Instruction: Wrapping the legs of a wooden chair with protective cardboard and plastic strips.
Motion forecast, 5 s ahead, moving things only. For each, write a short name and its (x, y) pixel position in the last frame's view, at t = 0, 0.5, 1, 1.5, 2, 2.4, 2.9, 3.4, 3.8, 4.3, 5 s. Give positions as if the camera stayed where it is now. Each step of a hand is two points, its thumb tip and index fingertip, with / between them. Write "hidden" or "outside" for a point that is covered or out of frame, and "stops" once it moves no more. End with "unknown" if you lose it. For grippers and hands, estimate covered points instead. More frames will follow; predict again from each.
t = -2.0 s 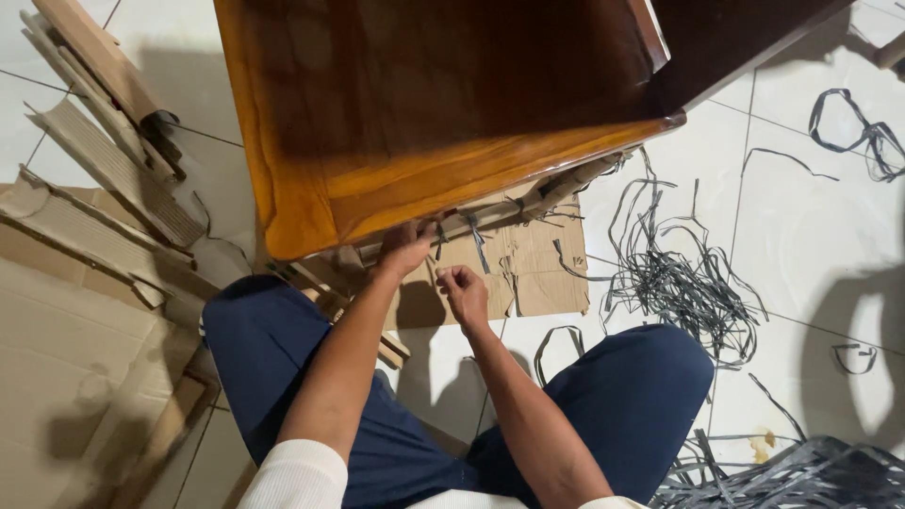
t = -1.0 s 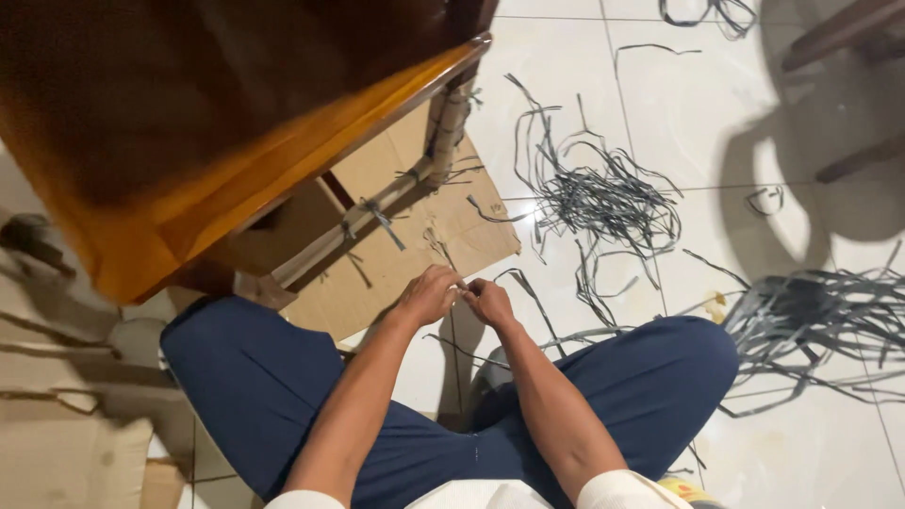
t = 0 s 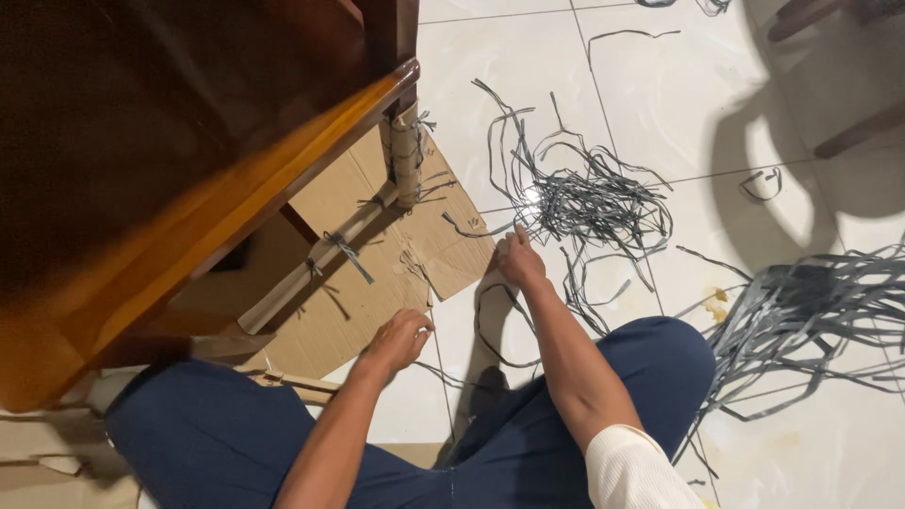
dark gray plastic strip: (520, 230) (516, 243) (448, 263) (409, 296) (411, 295) (396, 286) (411, 288) (418, 301) (425, 306) (422, 292) (424, 292)
left hand: (425, 333)/(429, 330) (428, 328)/(431, 324) (425, 307)/(425, 302) (403, 289)/(411, 289) (388, 285)/(397, 283) (391, 284)/(398, 288) (419, 293)/(423, 289) (409, 285)/(413, 292) (405, 283)/(409, 283) (422, 300)/(420, 297) (417, 290)/(416, 283)
right hand: (501, 258)/(509, 233) (504, 266)/(507, 253) (449, 278)/(448, 269) (402, 332)/(410, 330) (454, 303)/(459, 309) (526, 268)/(533, 260) (422, 314)/(417, 283) (430, 319)/(433, 318) (446, 323)/(453, 313) (429, 285)/(429, 280) (423, 292)/(424, 294)

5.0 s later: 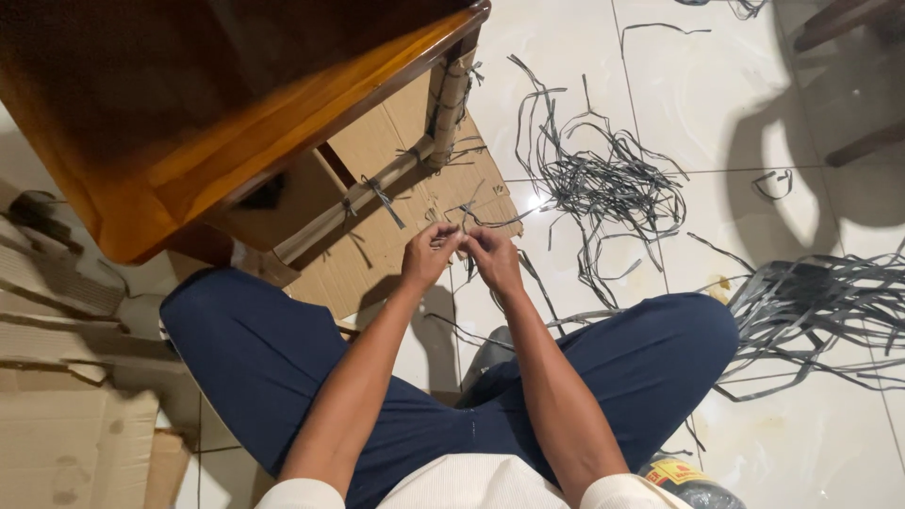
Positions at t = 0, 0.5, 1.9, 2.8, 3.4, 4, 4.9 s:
dark gray plastic strip: (464, 238) (457, 240) (464, 243) (475, 264) (488, 261) (481, 255) (392, 241)
left hand: (458, 235)/(455, 230) (454, 235)/(452, 237) (459, 246)/(455, 245) (447, 242)/(446, 245) (402, 292)/(404, 291) (453, 287)/(456, 273) (377, 225)/(374, 233)
right hand: (464, 237)/(463, 240) (457, 242)/(459, 244) (467, 235)/(463, 241) (512, 235)/(510, 236) (564, 208)/(560, 214) (507, 216)/(508, 216) (409, 251)/(415, 258)

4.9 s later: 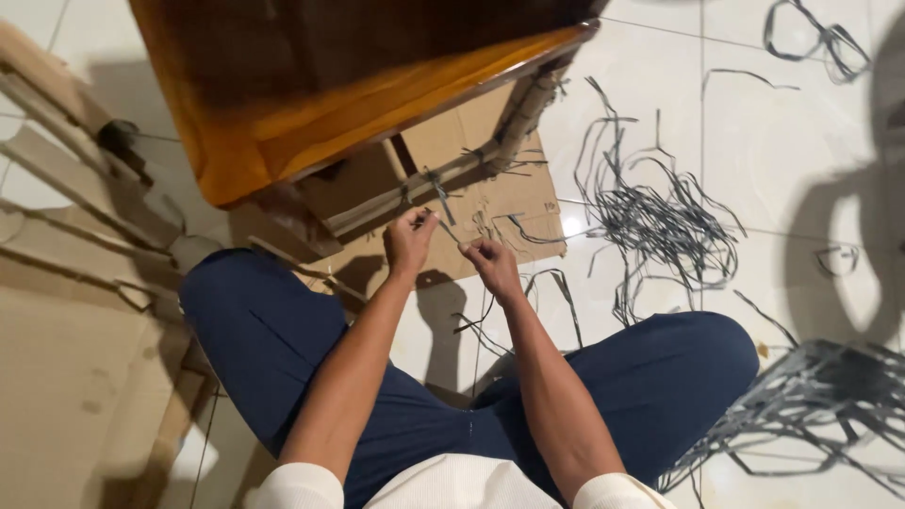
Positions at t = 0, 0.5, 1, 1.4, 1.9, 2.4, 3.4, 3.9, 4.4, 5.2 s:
dark gray plastic strip: (450, 233) (398, 249) (381, 255) (382, 259) (381, 250) (378, 235) stops
left hand: (439, 214)/(434, 222) (358, 224)/(358, 205) (364, 236)/(364, 226) (365, 219)/(348, 208) (372, 222)/(367, 217) (371, 232)/(371, 228) (371, 231)/(369, 219) (368, 225)/(366, 218) (368, 222)/(366, 224) (372, 225)/(372, 227)
right hand: (464, 247)/(468, 254) (403, 267)/(408, 274) (383, 250)/(378, 245) (383, 250)/(384, 251) (377, 263)/(367, 256) (386, 231)/(381, 238) (407, 222)/(400, 235) (382, 245)/(378, 225) (379, 235)/(376, 243) (391, 242)/(393, 250)

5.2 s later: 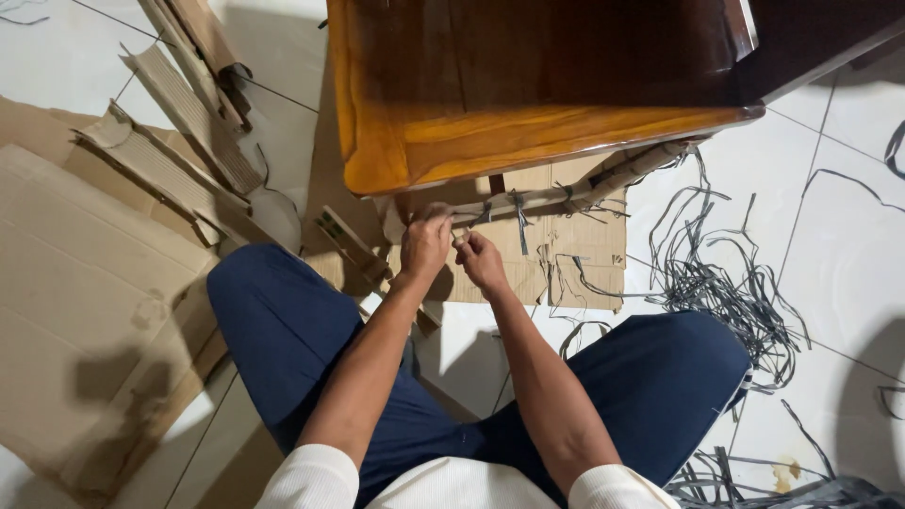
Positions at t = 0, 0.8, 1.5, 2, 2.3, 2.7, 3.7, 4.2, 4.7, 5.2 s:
left hand: (450, 220)/(448, 222) (444, 213)/(446, 202) (443, 215)/(444, 208) (446, 218)/(446, 212) (444, 216)/(445, 211) (443, 209)/(444, 205) (451, 218)/(451, 213) stops
right hand: (457, 240)/(456, 249) (457, 252)/(456, 247) (457, 250)/(459, 249) (455, 240)/(456, 237) (455, 244)/(456, 237) (457, 250)/(454, 243) (472, 237)/(458, 233) (454, 240)/(455, 234) (463, 228)/(463, 219) (465, 220)/(468, 220)

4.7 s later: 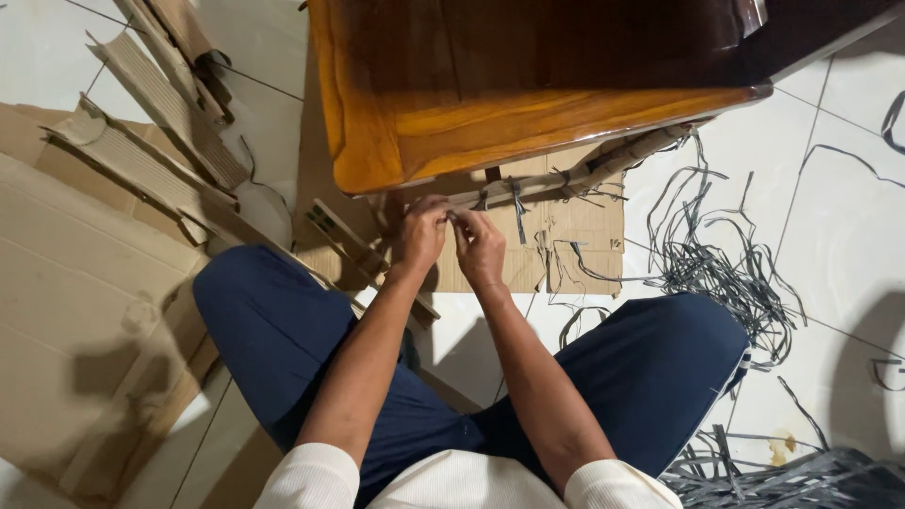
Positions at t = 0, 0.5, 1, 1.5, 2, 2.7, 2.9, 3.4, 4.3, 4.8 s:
left hand: (443, 219)/(452, 207) (446, 211)/(448, 203) (442, 209)/(449, 195) (452, 206)/(450, 213) (439, 192)/(437, 194) (425, 186)/(422, 185) (421, 186)/(417, 187) (431, 196)/(425, 198) (437, 210)/(443, 199) (436, 208)/(437, 200)
right hand: (456, 220)/(455, 210) (458, 211)/(461, 211) (453, 216)/(448, 220) (460, 212)/(453, 211) (449, 216)/(446, 216) (446, 221)/(446, 224) (444, 223)/(444, 227) (456, 209)/(454, 205) stops

